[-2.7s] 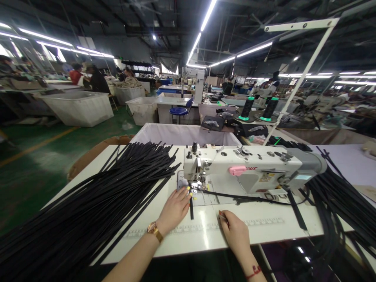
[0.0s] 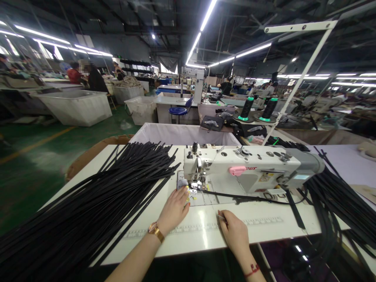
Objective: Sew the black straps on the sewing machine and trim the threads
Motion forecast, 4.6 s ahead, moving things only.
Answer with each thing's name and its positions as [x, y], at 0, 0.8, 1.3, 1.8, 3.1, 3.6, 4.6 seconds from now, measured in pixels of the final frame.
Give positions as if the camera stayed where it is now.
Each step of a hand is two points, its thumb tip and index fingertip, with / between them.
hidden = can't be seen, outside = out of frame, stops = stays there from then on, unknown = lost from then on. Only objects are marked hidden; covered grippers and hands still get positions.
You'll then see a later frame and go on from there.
black strap: [250, 198] [250, 202] [248, 205] hidden [193, 216] stops
thread snips: [222, 217] hidden hidden hidden [198, 205] stops
right hand: [222, 216]/[221, 217] [231, 201]/[228, 203] [236, 208]/[231, 207] unknown

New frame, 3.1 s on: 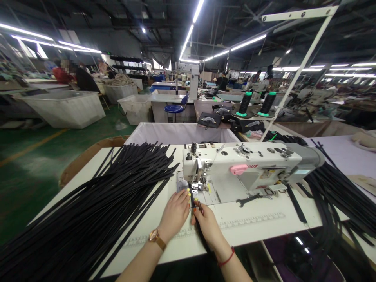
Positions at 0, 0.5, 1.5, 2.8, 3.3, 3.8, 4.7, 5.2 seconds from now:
black strap: hidden hidden hidden hidden hidden [180, 181] [176, 188] [176, 190]
black strap: [196, 219] [196, 222] [196, 220] [197, 216] [199, 215] [199, 218] [201, 231] [201, 231]
thread snips: [200, 208] [199, 209] [200, 208] [203, 221] hidden hidden hidden hidden
left hand: [188, 204]/[192, 196] [188, 204]/[193, 197] [188, 205]/[193, 196] [188, 204]/[193, 194] [184, 172]/[190, 170] [179, 183]/[175, 186] [169, 194]/[172, 196] [169, 196]/[171, 198]
right hand: [195, 208]/[192, 212] [195, 210]/[191, 213] [195, 208]/[190, 207] [199, 221]/[195, 213] [208, 225]/[201, 224] [207, 226]/[204, 222] [179, 189]/[180, 195] [176, 190]/[179, 194]

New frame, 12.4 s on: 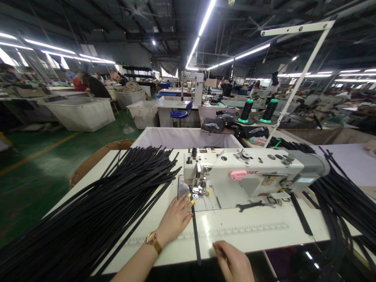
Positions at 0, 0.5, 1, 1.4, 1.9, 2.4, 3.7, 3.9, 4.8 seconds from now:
black strap: [196, 233] [193, 214] [191, 198] [191, 193] hidden hidden hidden [187, 187] [188, 192]
thread snips: [222, 252] [213, 231] stops
left hand: [191, 214]/[195, 203] [191, 214]/[194, 202] [190, 214]/[194, 203] [190, 213]/[194, 203] [191, 213]/[194, 203] [184, 198]/[189, 193] unknown
right hand: [217, 250]/[212, 249] [217, 231]/[212, 227] stops

